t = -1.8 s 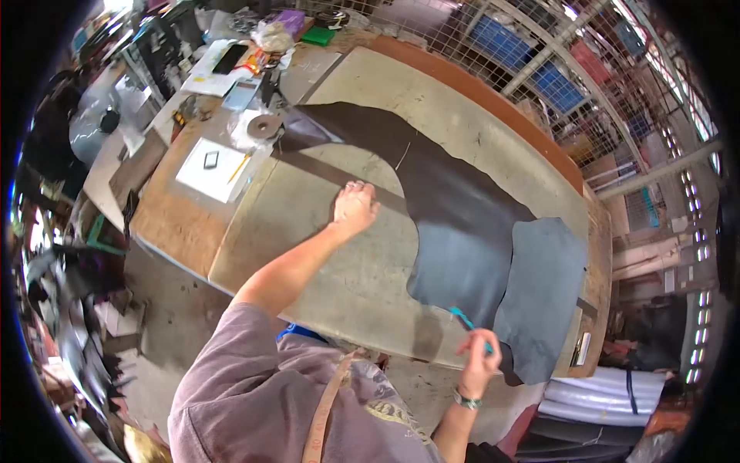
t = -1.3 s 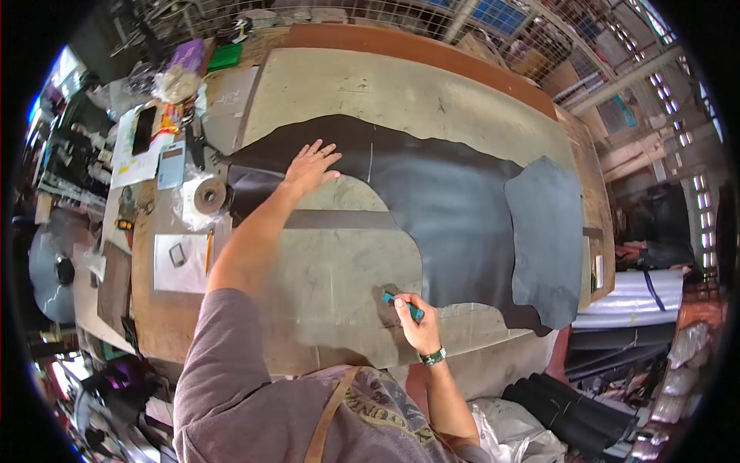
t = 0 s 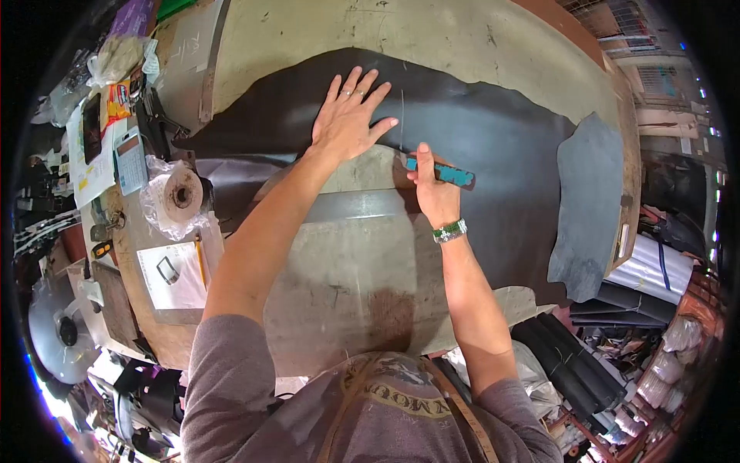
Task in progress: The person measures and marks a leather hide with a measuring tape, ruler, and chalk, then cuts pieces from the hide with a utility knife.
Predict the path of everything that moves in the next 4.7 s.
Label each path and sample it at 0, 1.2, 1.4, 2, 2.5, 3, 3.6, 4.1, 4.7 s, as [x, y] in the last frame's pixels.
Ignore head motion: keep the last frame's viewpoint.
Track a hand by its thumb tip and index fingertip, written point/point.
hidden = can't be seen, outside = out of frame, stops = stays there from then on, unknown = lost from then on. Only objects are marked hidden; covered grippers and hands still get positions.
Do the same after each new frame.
teal utility knife: [442, 172] [430, 162] [434, 162] [458, 293] [419, 175] [412, 173] [416, 136] [414, 99] [445, 87]
large dark brown leather hide: [486, 156] [486, 156] [486, 156] [486, 156] [487, 168] [487, 167] [490, 169] [495, 166] [490, 177]
left hand: [393, 120]/[386, 84] [391, 118]/[384, 83] [393, 141]/[387, 91] [382, 145]/[395, 136] [393, 140]/[395, 138] [391, 140]/[395, 138] [393, 114]/[395, 112] [383, 102]/[384, 97] [468, 361]/[478, 357]
right hand: [420, 144]/[411, 161] [401, 150]/[401, 153] [410, 157]/[405, 171] [454, 274]/[445, 277] [418, 156]/[415, 149] [410, 155]/[411, 146] [413, 120]/[414, 114] [411, 83]/[412, 79] [470, 183]/[446, 200]

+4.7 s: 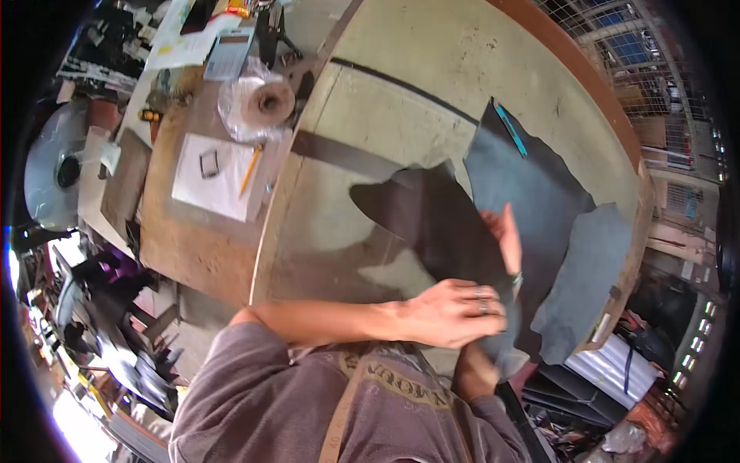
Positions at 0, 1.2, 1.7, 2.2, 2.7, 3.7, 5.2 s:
large dark brown leather hide: [534, 214] [534, 214] [534, 214] [534, 214] [534, 214] [542, 267] [552, 280]
dark leather offcut: [439, 231] [226, 415] [89, 387] [119, 363] hidden hidden hidden
left hand: [484, 330]/[498, 323] [243, 424]/[246, 409] [115, 406]/[113, 400] [145, 378]/[151, 376] [232, 396]/[231, 388] [530, 207]/[521, 196] [502, 313]/[499, 306]
right hand: [509, 205]/[484, 212] [218, 430]/[206, 412] [75, 390]/[65, 376] [216, 357]/[216, 348] [300, 367]/[305, 360] [410, 397]/[409, 399] [583, 330]/[585, 329]

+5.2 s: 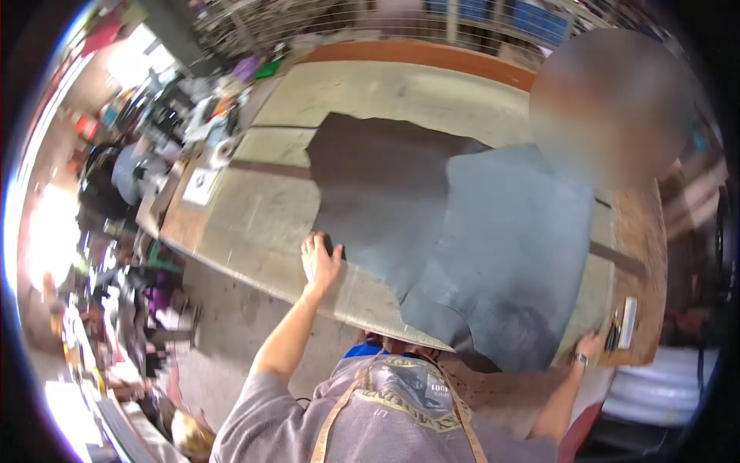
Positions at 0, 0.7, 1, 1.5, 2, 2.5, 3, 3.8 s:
teal utility knife: [343, 122] [343, 122] [343, 122] [343, 122] [343, 122] [343, 122] [343, 122] [591, 354]
large dark brown leather hide: [434, 226] [429, 214] [409, 195] [376, 227] [384, 251] [425, 276] [419, 266] [460, 276]
left hand: [344, 250]/[330, 237] [334, 231]/[322, 229] [328, 239]/[320, 236] [252, 240]/[248, 241] [216, 269]/[223, 269] [248, 285]/[249, 281] [258, 290]/[256, 291] [457, 260]/[437, 235]
right hand: [591, 330]/[598, 329] [432, 310]/[470, 287] [439, 305]/[466, 291] [567, 261]/[571, 260] [571, 356]/[565, 363] [532, 385]/[531, 385] [519, 398]/[513, 391] [593, 360]/[600, 361]

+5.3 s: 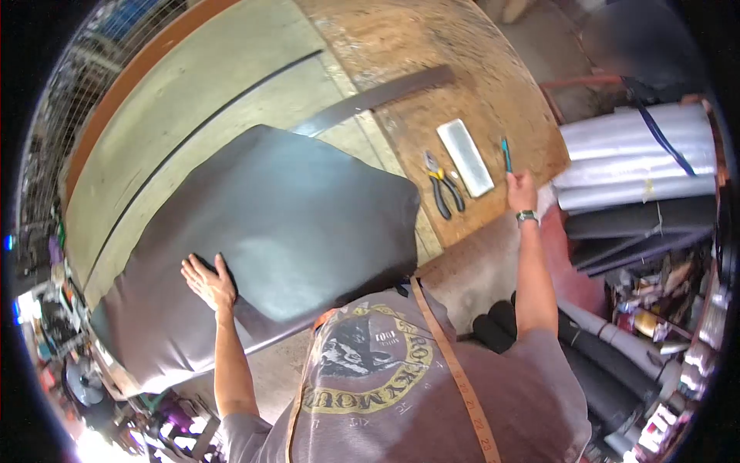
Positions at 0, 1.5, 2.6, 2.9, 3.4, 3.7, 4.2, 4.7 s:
long metal ruler: [370, 98] [347, 99] [157, 140] [126, 147] [150, 173] [171, 193] [209, 225] [159, 164]
left hand: [217, 257]/[189, 256] [184, 226]/[157, 218] [201, 193]/[186, 205] [199, 200]/[182, 194] unknown
right hand: [508, 172]/[515, 175] [389, 87]/[368, 75] outside unknown

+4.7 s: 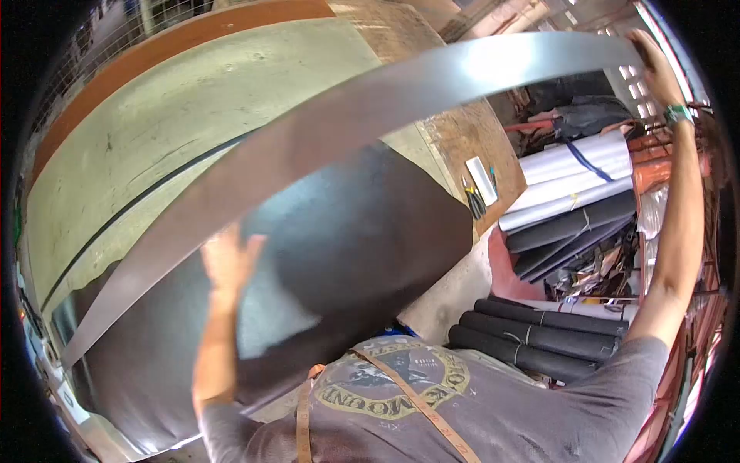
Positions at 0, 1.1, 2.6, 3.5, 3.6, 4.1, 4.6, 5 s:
large dark brown leather hide: [295, 272] [295, 272] [365, 258] [411, 233] stops
long metal ruler: [330, 122] [237, 211] [237, 181] stops
yellow and black pliers: [473, 198] [473, 198] [473, 198] [473, 198] [473, 198] [475, 190] [479, 170] [484, 166]
white rectangular sharpening stone: [481, 181] [481, 181] [481, 181] [499, 154] [497, 155] [501, 164] stops
small white chalk piece: hidden hidden hidden [468, 192] [468, 192] [470, 187] [469, 179] [469, 173]
left hand: [258, 238]/[235, 210] [380, 217]/[356, 206] [310, 380]/[306, 351] [319, 372]/[323, 366] [333, 371]/[331, 380] [480, 197]/[470, 188] [482, 171]/[474, 166] [490, 179]/[484, 170]
right hand: [651, 67]/[629, 30] [445, 136]/[429, 123] [473, 198]/[483, 187] [496, 165]/[503, 162] [494, 164]/[501, 161] [485, 188]/[485, 185] [501, 167]/[500, 165] [489, 159]/[489, 158]

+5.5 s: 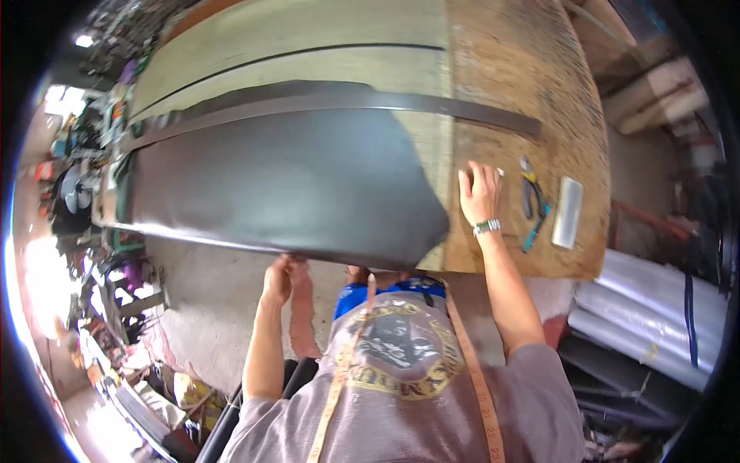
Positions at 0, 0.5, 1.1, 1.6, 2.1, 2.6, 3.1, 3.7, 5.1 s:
large dark brown leather hide: [289, 179] [226, 193] [255, 182] [242, 177] [221, 171] [295, 183] [295, 183] [171, 178] [172, 179]
left hand: [282, 255]/[295, 258] [218, 231]/[234, 246] [238, 244]/[255, 248] [186, 235]/[190, 243] [158, 220]/[170, 223] [228, 184]/[220, 158] [131, 173]/[123, 174] [126, 201]/[127, 212] [125, 209]/[125, 220]
right hand: [461, 176]/[473, 163] [416, 189]/[438, 192] [447, 189]/[464, 197] [452, 195]/[467, 192] [390, 176]/[419, 162] [372, 162]/[404, 158] [282, 216]/[310, 223] [256, 230]/[262, 247] [261, 244]/[263, 259]

